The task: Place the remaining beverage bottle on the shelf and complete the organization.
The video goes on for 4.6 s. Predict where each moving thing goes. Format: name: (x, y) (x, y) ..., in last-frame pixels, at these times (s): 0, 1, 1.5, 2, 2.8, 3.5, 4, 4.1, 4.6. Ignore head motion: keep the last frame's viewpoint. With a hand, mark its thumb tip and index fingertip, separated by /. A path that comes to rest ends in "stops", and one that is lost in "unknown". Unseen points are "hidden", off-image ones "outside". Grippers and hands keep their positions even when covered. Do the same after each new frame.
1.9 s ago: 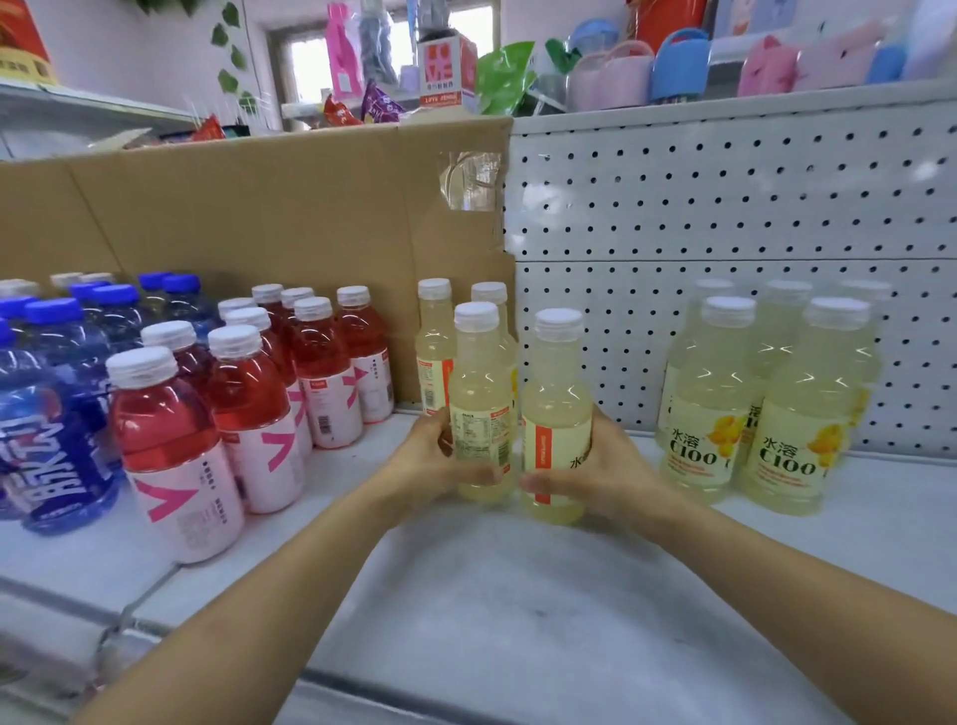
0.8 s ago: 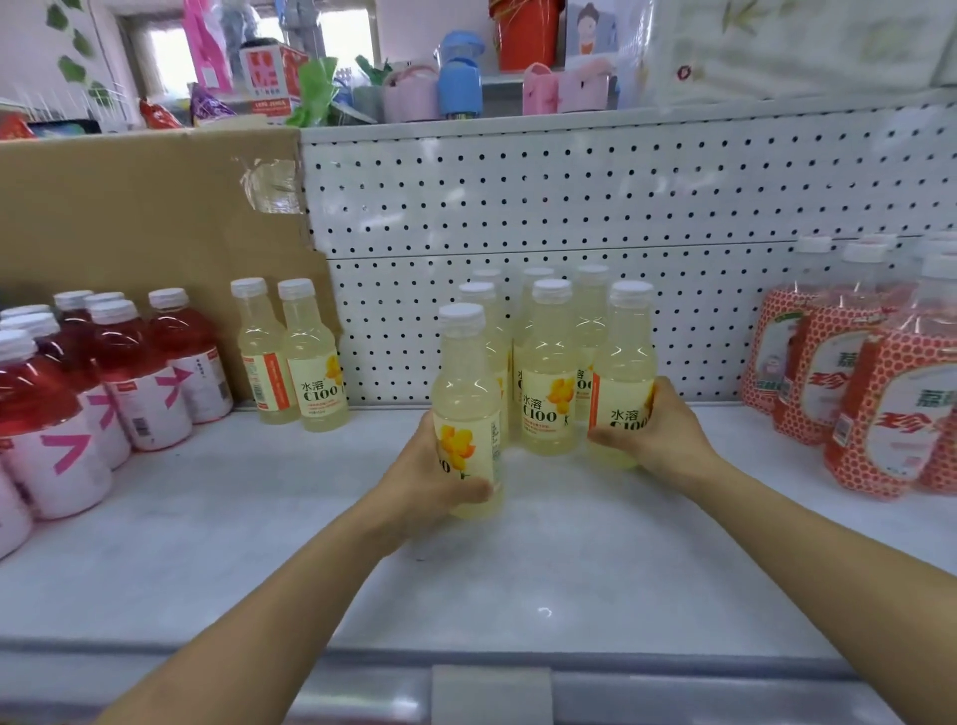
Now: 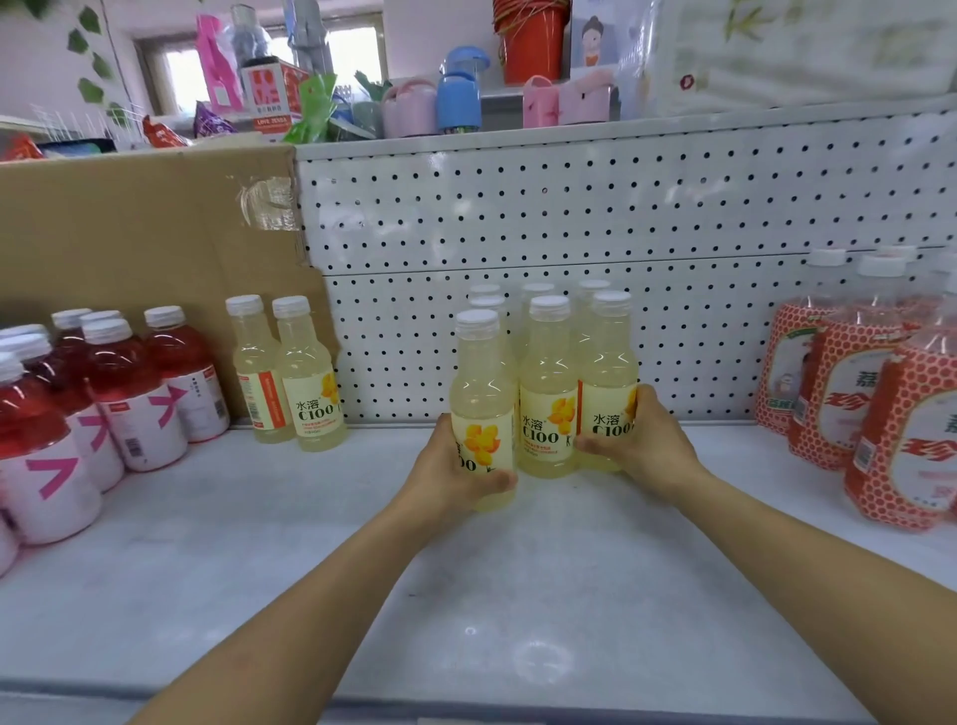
yellow C100 drink bottle: (483, 411) (468, 420) (468, 420) (468, 420) (468, 420) (468, 420) (480, 433) stops
yellow C100 drink bottle: (260, 371) (260, 371) (265, 372) (240, 410) (410, 500) (497, 518) (679, 448) (677, 446) (632, 422)
yellow C100 drink bottle: (308, 374) (308, 374) (310, 376) (318, 403) (556, 456) stops
left hand: (515, 482)/(482, 423) (431, 497)/(408, 446) (282, 398)/(256, 372) (255, 429)/(268, 391) (440, 521)/(438, 459) (491, 503)/(489, 458) (520, 510)/(476, 441) (511, 506)/(476, 448) (509, 501)/(479, 449)
right hand: (572, 442)/(616, 402) (455, 405)/(499, 329) (283, 421)/(320, 377) (288, 451)/(322, 406) (507, 519)/(555, 442) (453, 600)/(486, 486) (632, 525)/(673, 467) (632, 532)/(681, 478) (616, 508)/(631, 442)

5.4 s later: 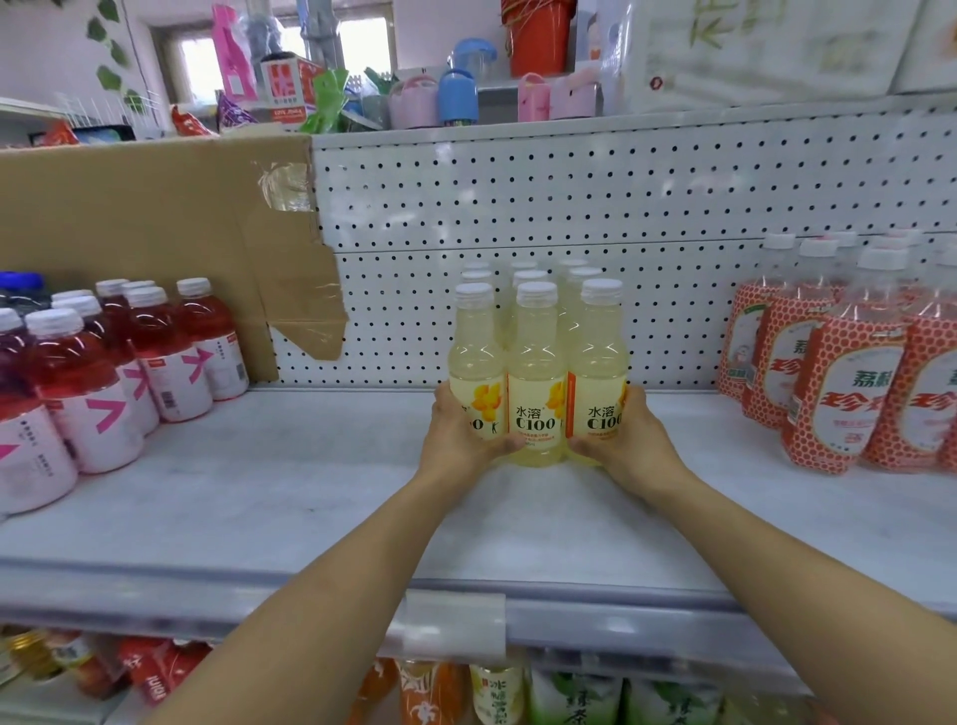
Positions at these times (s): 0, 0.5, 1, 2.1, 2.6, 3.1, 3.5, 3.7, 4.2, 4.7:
yellow C100 drink bottle: (477, 374) (470, 392) stops
red drink bottle with pink label: (22, 433) (22, 433) (22, 433) (83, 378) (196, 363) (226, 331) (164, 318) stops
red drink bottle with pink label: (84, 393) (84, 393) (84, 393) (247, 384) (329, 361) (318, 339) (294, 336) (294, 336) (308, 337) (312, 335)
red drink bottle with pink label: (212, 339) (212, 339) (212, 339) (212, 339) (212, 339) (212, 339) (212, 339) (212, 339) (233, 340) (247, 340)
left hand: (525, 440)/(469, 392) (485, 470)/(462, 419) (178, 450)/(178, 417) (144, 444)/(113, 382) (253, 407)/(253, 368) (279, 372)/(270, 347) (235, 359)/(233, 322) (184, 278)/(196, 257) (238, 293)/(233, 289) (248, 293)/(251, 275)
right hand: (569, 441)/(605, 396) (536, 473)/(546, 427) (218, 466)/(222, 452) (190, 413)/(241, 377) (292, 403)/(333, 370) (294, 374)/(333, 354) (290, 350)/(333, 314) (270, 297)/(295, 261) (293, 291)/(306, 269) (310, 292)/(324, 268)

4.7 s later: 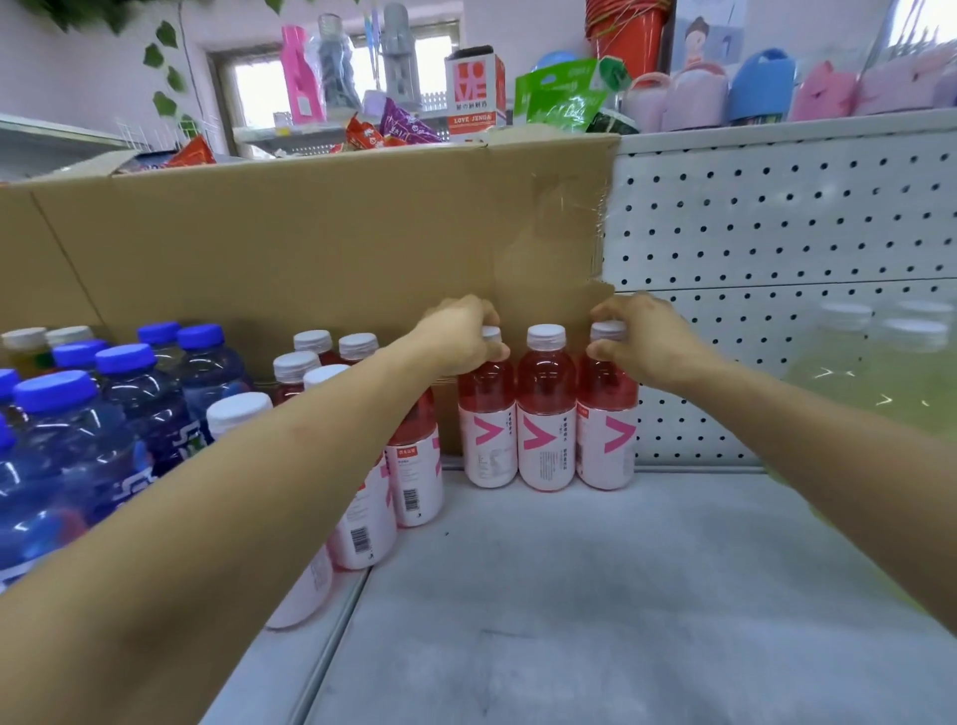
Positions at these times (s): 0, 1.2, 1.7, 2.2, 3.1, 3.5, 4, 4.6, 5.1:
red drink bottle with pink label: (607, 407) (605, 374) stops
red drink bottle with pink label: (284, 553) (351, 523) (435, 492) (471, 468) (471, 468) (471, 468) (471, 468) (496, 437) (488, 389)
red drink bottle with pink label: (359, 501) (476, 499) (549, 475) (553, 445) stops
red drink bottle with pink label: (295, 380) (295, 380) (295, 380) (295, 380) (320, 487) (358, 491) stops
red drink bottle with pink label: (413, 448) (413, 448) (413, 448) (413, 448) (401, 517) (628, 493) (636, 460) (636, 439) (641, 410)
red drink bottle with pink label: (487, 408) hidden (465, 367) hidden hidden hidden hidden hidden hidden
left hand: (509, 348)/(492, 322) (383, 412)/(375, 381) (478, 549)/(430, 438) (467, 479)/(451, 407) (324, 406)/(319, 367) (370, 416)/(370, 363) (514, 501)/(464, 392) (530, 484)/(460, 392) (269, 352)/(265, 317)
right hand: (590, 346)/(594, 312) (446, 410)/(499, 396) (531, 512)/(558, 444) (552, 443)/(592, 371) (385, 422)/(416, 421) (586, 400)/(645, 409) (595, 487)/(635, 425) (608, 487)/(648, 423) (365, 461)/(394, 384)

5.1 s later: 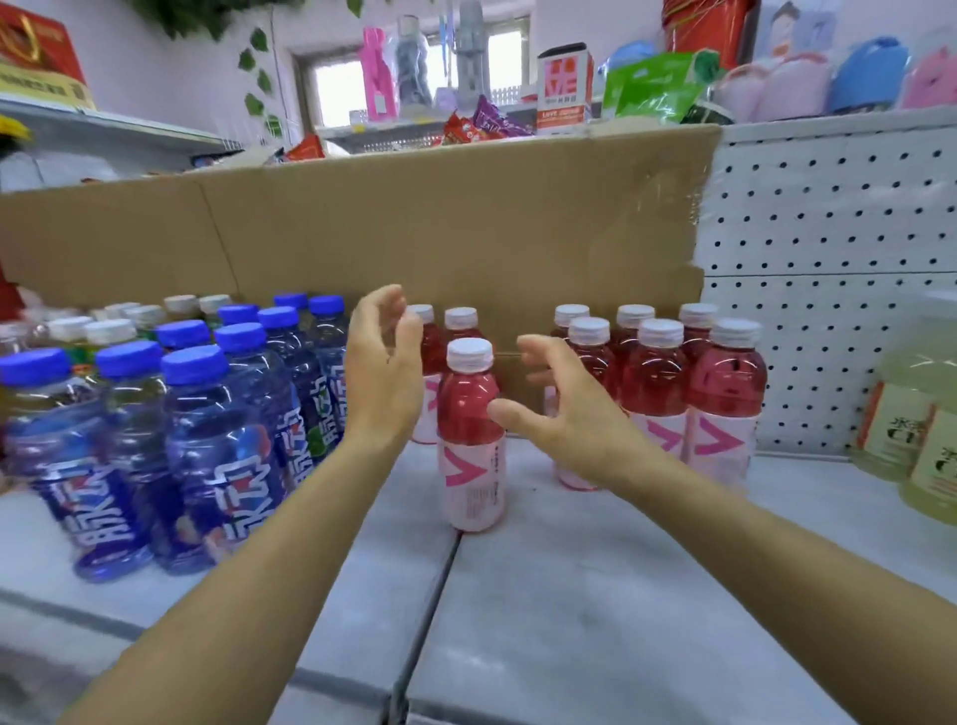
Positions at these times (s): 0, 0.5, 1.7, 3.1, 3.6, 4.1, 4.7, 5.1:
red drink bottle with pink label: (471, 437) (541, 451) (715, 458) (686, 456) stops
red drink bottle with pink label: (461, 329) (461, 329) (461, 329) (796, 546) (786, 464) (801, 470) (812, 494) hidden
red drink bottle with pink label: (425, 374) (427, 377) (598, 452) (631, 466) (592, 446) (591, 448) (588, 435) (588, 435)
left hand: (407, 314)/(402, 286) (441, 315)/(430, 319) (617, 358)/(605, 352) (649, 423)/(591, 381) (633, 497)/(603, 433) (631, 520)/(585, 433) (530, 581)/(506, 532) (107, 500)/(25, 448)
right hand: (487, 410)/(507, 348) (516, 430)/(523, 373) (698, 434)/(705, 387) (747, 630)/(752, 506) (736, 539)/(778, 456) (765, 558)/(790, 471) (562, 615)/(552, 552) (183, 539)/(252, 441)

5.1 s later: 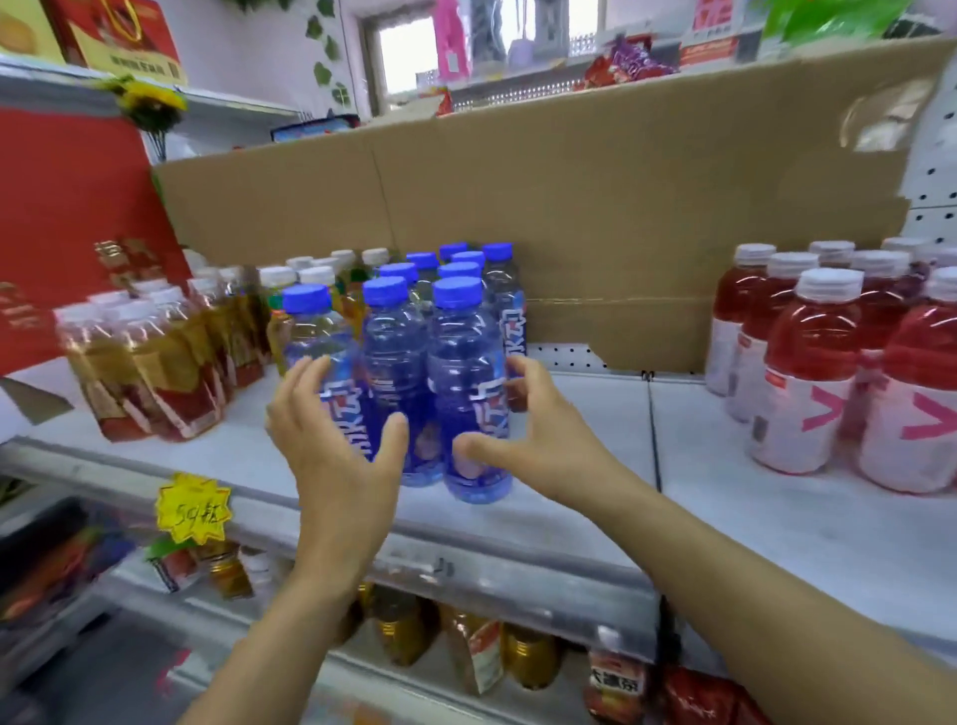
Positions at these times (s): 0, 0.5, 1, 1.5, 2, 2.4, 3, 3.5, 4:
blue Mizone drink bottle: (468, 392) (585, 367) (597, 324) (599, 313) (596, 310) (595, 304) (593, 297) (555, 291) (555, 291)
blue Mizone drink bottle: (505, 306) (505, 306) (510, 311) (542, 296) (521, 286) stops
blue Mizone drink bottle: (453, 254) (453, 254) (453, 254) (453, 256) (453, 258) (496, 281) (497, 275) (448, 249) (448, 249)
left hand: (394, 410)/(330, 364) (471, 238)/(476, 211) (513, 275)/(513, 261) (556, 263)/(559, 249) (481, 246)/(475, 239) (496, 257)/(498, 251) (499, 258)/(515, 241) (500, 234)/(504, 224) (360, 235)/(389, 227)
right hand: (459, 446)/(491, 367) (563, 408)/(597, 370) (579, 360)/(606, 323) (580, 347)/(609, 316) (588, 224)/(604, 194) (589, 249)/(594, 229) (595, 251)/(597, 227) (577, 256)/(589, 219) (434, 302)/(454, 258)

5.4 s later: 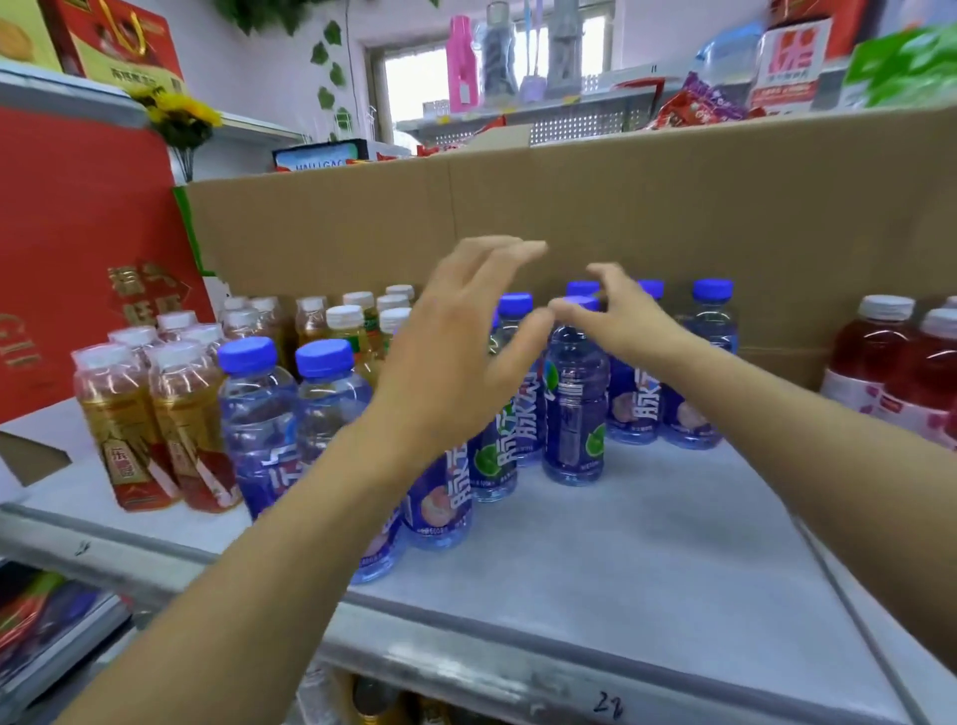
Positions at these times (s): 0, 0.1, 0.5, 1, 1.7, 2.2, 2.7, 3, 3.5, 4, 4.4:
blue Mizone bottle with lime label: (576, 392) (576, 390) (655, 401) (655, 401) (647, 385) stops
blue Mizone drink bottle: (520, 381) (520, 381) (540, 379) (586, 387) (588, 383) (596, 330) stops
blue Mizone bottle with lime label: (492, 433) (492, 433) (492, 433) (492, 433) (492, 433) (485, 405) (689, 447) (769, 418) (726, 392) (717, 392) (717, 392)
blue Mizone bottle with peach label: (437, 471) (437, 471) (437, 471) (437, 471) (437, 471) (434, 448) (530, 441) (585, 439) (565, 414) stops
left hand: (542, 303)/(537, 239) (557, 285)/(543, 250) (556, 323)/(547, 295) (606, 316)/(598, 288) (609, 332)/(596, 280) (494, 340)/(476, 303) (561, 346)/(581, 343) (628, 373)/(600, 277) (593, 474)/(557, 403) (588, 463)/(551, 405) (378, 492)/(338, 447)
right hand: (551, 306)/(582, 277) (547, 320)/(573, 312) (645, 335)/(639, 321) (631, 405)/(675, 361) (638, 409)/(665, 357) (464, 396)/(480, 344) (667, 444)/(676, 375) (733, 466)/(777, 388) (698, 452)/(736, 413) (708, 413)/(765, 351) (405, 519)/(429, 428)

